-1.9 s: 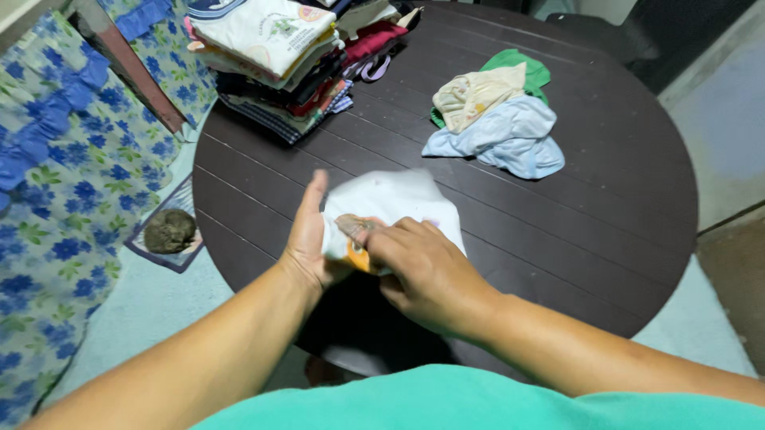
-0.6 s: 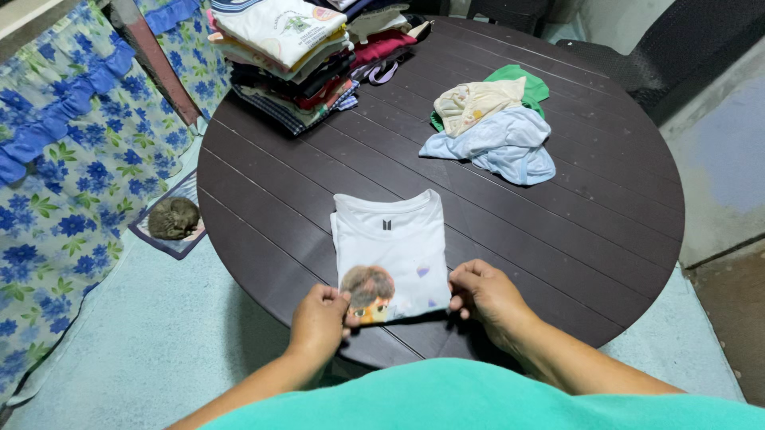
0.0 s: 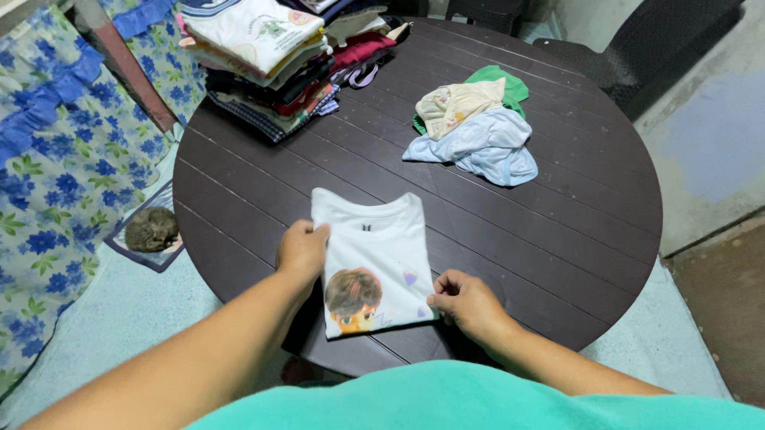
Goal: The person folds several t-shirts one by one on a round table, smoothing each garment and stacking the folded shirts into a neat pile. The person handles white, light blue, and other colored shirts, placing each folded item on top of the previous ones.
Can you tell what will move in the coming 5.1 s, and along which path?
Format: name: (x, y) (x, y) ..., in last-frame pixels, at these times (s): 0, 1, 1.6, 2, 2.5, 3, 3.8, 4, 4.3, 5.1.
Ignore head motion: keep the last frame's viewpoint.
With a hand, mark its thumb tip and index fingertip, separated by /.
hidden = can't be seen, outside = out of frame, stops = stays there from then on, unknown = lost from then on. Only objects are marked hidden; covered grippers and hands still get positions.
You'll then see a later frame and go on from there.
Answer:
white t-shirt with cartoon face print: (374, 265) (379, 267) (383, 265) (379, 266) (380, 267) (364, 264) (354, 276) (349, 266) (330, 259) (379, 306)
left hand: (329, 230)/(322, 238) (364, 243)/(350, 213) (406, 182)/(403, 191) (411, 197)/(403, 188) (414, 254)/(416, 219) (411, 359)/(412, 303) (304, 314)/(315, 320) (308, 315)/(316, 350) (276, 272)/(293, 312) (367, 259)/(350, 256)
right hand: (427, 299)/(434, 298) (429, 300)/(429, 298) (432, 301)/(432, 304) (433, 295)/(426, 296) (438, 289)/(433, 293) (437, 290)/(436, 297) (386, 351)/(377, 323) (370, 330)/(367, 315) (342, 306)/(345, 296) (406, 362)/(411, 381)

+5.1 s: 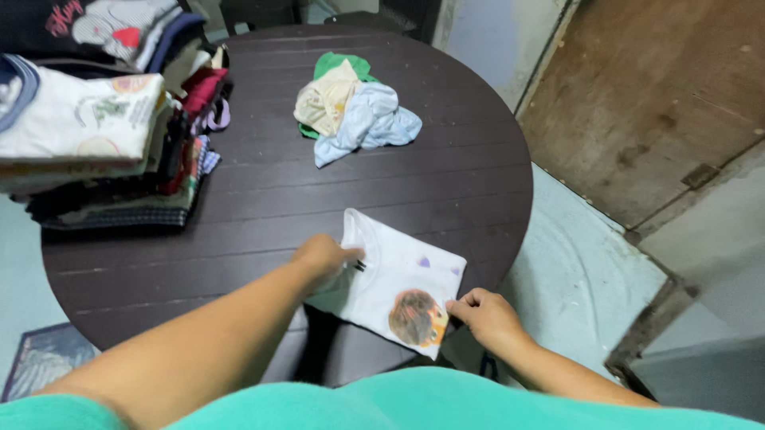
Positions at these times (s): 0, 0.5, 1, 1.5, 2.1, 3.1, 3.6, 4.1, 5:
white t-shirt with cartoon face print: (397, 284) (398, 263) (376, 261) (180, 153) outside (19, 106) (38, 110) (16, 105) (16, 105)
light blue t-shirt with colorful print: (371, 122) (371, 122) (371, 122) (371, 122) (371, 122) (371, 122) (371, 122) (371, 122) (345, 213)
left hand: (360, 256)/(339, 266) (361, 257)/(339, 219) (331, 258)/(340, 227) (128, 153)/(147, 101) outside outside (65, 101)/(70, 78) (107, 130)/(106, 100) (293, 232)/(302, 224)
right hand: (449, 305)/(462, 316) (439, 274)/(451, 228) (425, 273)/(426, 241) (270, 175)/(283, 137) (96, 59)/(97, 38) (109, 109)/(117, 89) (174, 153)/(180, 139) (315, 170)/(320, 162) (269, 255)/(273, 276)

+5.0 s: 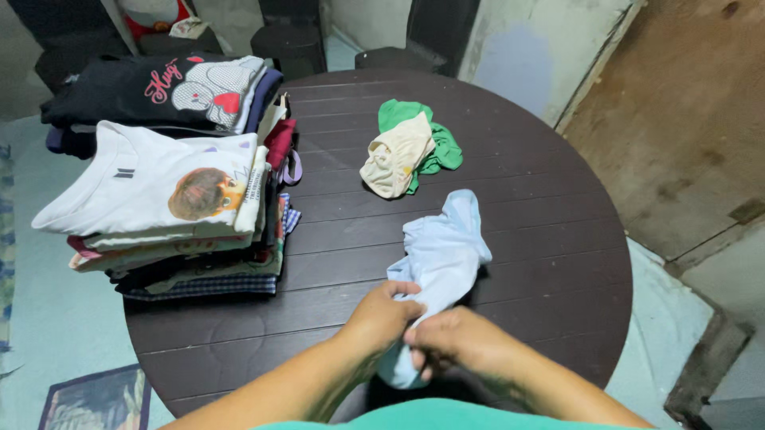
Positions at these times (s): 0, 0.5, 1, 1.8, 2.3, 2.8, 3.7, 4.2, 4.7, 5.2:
light blue t-shirt with colorful print: (438, 269) (421, 326) (470, 347) (476, 321) (475, 314) (459, 297) (469, 323) (453, 310) (466, 310) (440, 303)
left hand: (427, 306)/(420, 291) (400, 378)/(405, 352) (403, 403)/(414, 361) (522, 277)/(504, 251) (500, 292)/(502, 278) (469, 279)/(450, 266) (451, 308)/(426, 304) (427, 294)/(421, 276) (495, 334)/(481, 320) (498, 275)/(517, 281)
right hand: (412, 335)/(418, 358) (447, 323)/(437, 320) (556, 290)/(560, 284) (518, 317)/(486, 311) (534, 275)/(519, 278) (535, 248)/(527, 257) (503, 291)/(490, 290) (539, 270)/(510, 255) (543, 266)/(513, 266) (530, 251)/(489, 281)

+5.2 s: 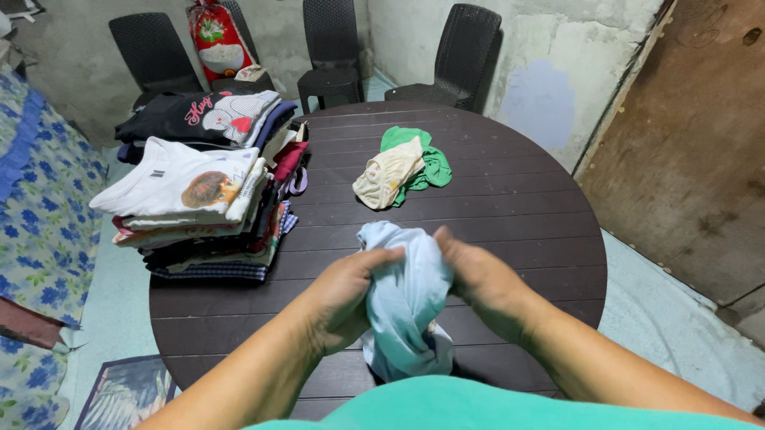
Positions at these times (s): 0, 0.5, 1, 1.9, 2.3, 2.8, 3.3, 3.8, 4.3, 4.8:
light blue t-shirt with colorful print: (404, 299) (403, 301) (418, 278) (432, 316) (422, 318) (418, 313) (397, 308) (422, 306) (410, 291) (408, 253)
left hand: (398, 250)/(423, 261) (381, 257)/(392, 268) (317, 300)/(316, 288) (400, 283)/(400, 265) (396, 281)/(394, 282) (399, 241)/(435, 253) (338, 252)/(345, 243) (417, 240)/(438, 215) (340, 232)/(353, 235) (299, 223)/(298, 208)
right hand: (444, 239)/(415, 266) (445, 237)/(444, 248) (547, 191)/(540, 200) (447, 289)/(423, 271) (433, 310)/(421, 293) (441, 271)/(440, 266) (506, 273)/(520, 265) (431, 275)/(410, 277) (520, 165)/(526, 179) (564, 175)/(557, 185)

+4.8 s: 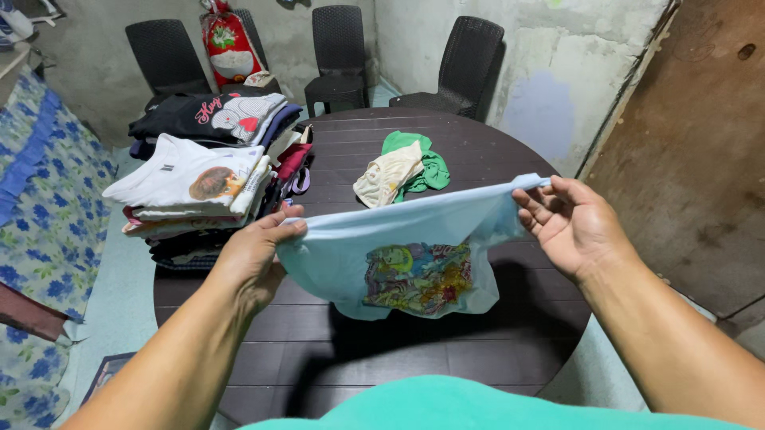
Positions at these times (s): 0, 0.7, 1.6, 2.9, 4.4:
light blue t-shirt with colorful print: (406, 253) (417, 293) (413, 278) (410, 289) (439, 272)
left hand: (302, 222)/(302, 208) (411, 262)/(427, 239) (325, 275)/(315, 275) (271, 275)/(288, 271) (353, 289)/(331, 276)
right hand: (560, 182)/(553, 191) (413, 269)/(419, 267) (465, 218)/(477, 218) (535, 244)/(550, 250) (513, 310)/(492, 315)

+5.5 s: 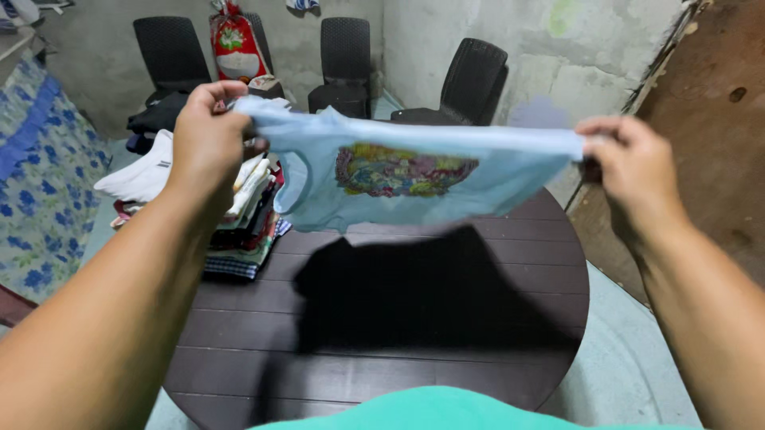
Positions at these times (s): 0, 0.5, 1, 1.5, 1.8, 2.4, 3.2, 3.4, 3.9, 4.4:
light blue t-shirt with colorful print: (400, 170) (406, 320) (408, 332) (409, 332) (412, 334) (409, 336) (401, 343) stops
left hand: (245, 124)/(242, 95) (293, 401)/(299, 388) (300, 384)/(292, 370) (290, 403)/(296, 363) (286, 398)/(291, 371) (293, 395)/(305, 385) (284, 403)/(287, 386) outside outside outside
right hand: (586, 148)/(580, 135) (554, 378)/(548, 376) (544, 395)/(553, 394) (576, 404)/(568, 393) (563, 388)/(558, 369) (317, 415)/outside outside outside outside outside/(423, 412)

